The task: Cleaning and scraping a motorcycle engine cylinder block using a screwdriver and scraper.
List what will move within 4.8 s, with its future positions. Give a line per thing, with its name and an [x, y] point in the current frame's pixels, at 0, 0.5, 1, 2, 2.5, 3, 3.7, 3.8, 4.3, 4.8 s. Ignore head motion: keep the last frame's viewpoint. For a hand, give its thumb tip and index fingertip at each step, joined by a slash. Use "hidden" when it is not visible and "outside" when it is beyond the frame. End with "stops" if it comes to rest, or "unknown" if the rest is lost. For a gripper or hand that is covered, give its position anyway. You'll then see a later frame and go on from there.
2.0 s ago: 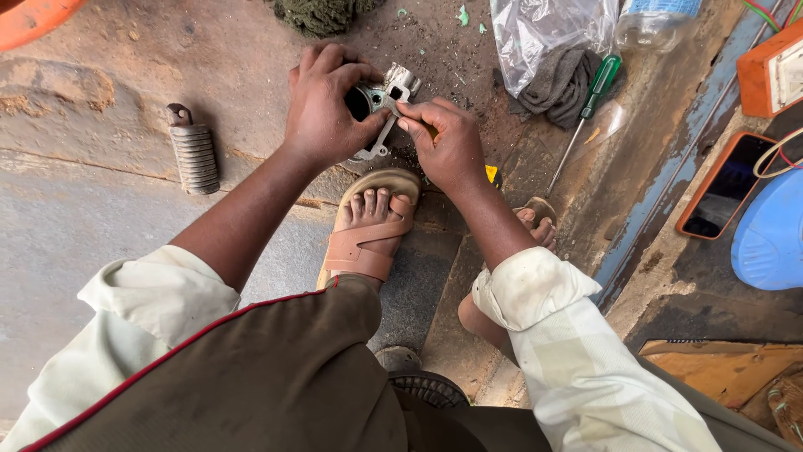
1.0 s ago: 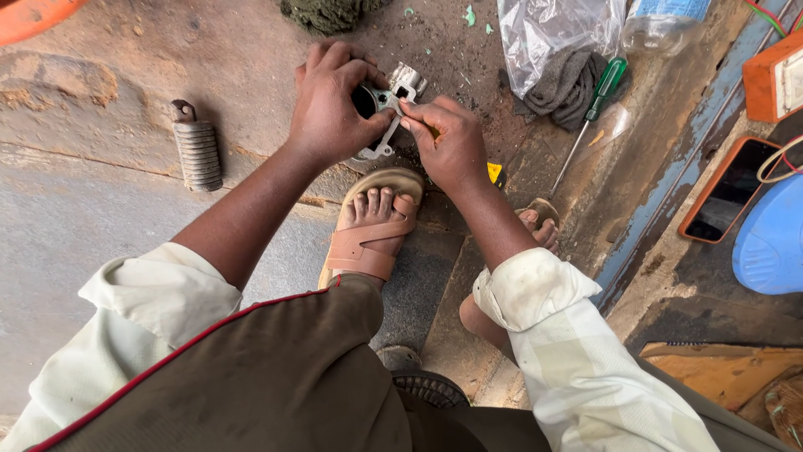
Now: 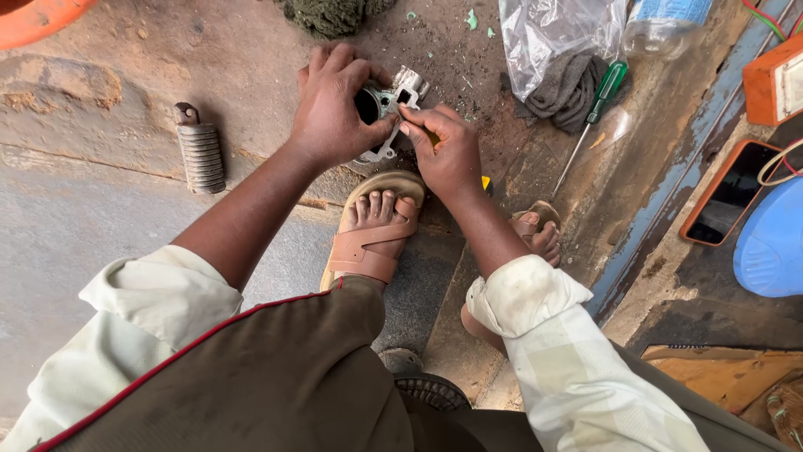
metal engine cylinder block: [374, 108] [371, 109] [373, 110] [352, 112] [377, 100] [371, 93] [372, 97] [370, 95] stops
yellow-handled scraper knife: [434, 138] [446, 126] [436, 128] [425, 128] [452, 128] [434, 116] stops
left hand: [389, 117]/[381, 81] [391, 118]/[376, 70] [382, 118]/[373, 58] unknown
right hand: [403, 125]/[404, 112] [418, 104]/[417, 90] [409, 108]/[409, 95] [397, 116]/[398, 99] [421, 108]/[424, 91] [403, 100]/[403, 86] [401, 106]/[401, 94] [400, 104]/[401, 92] [400, 105]/[398, 90] [396, 111]/[395, 96]

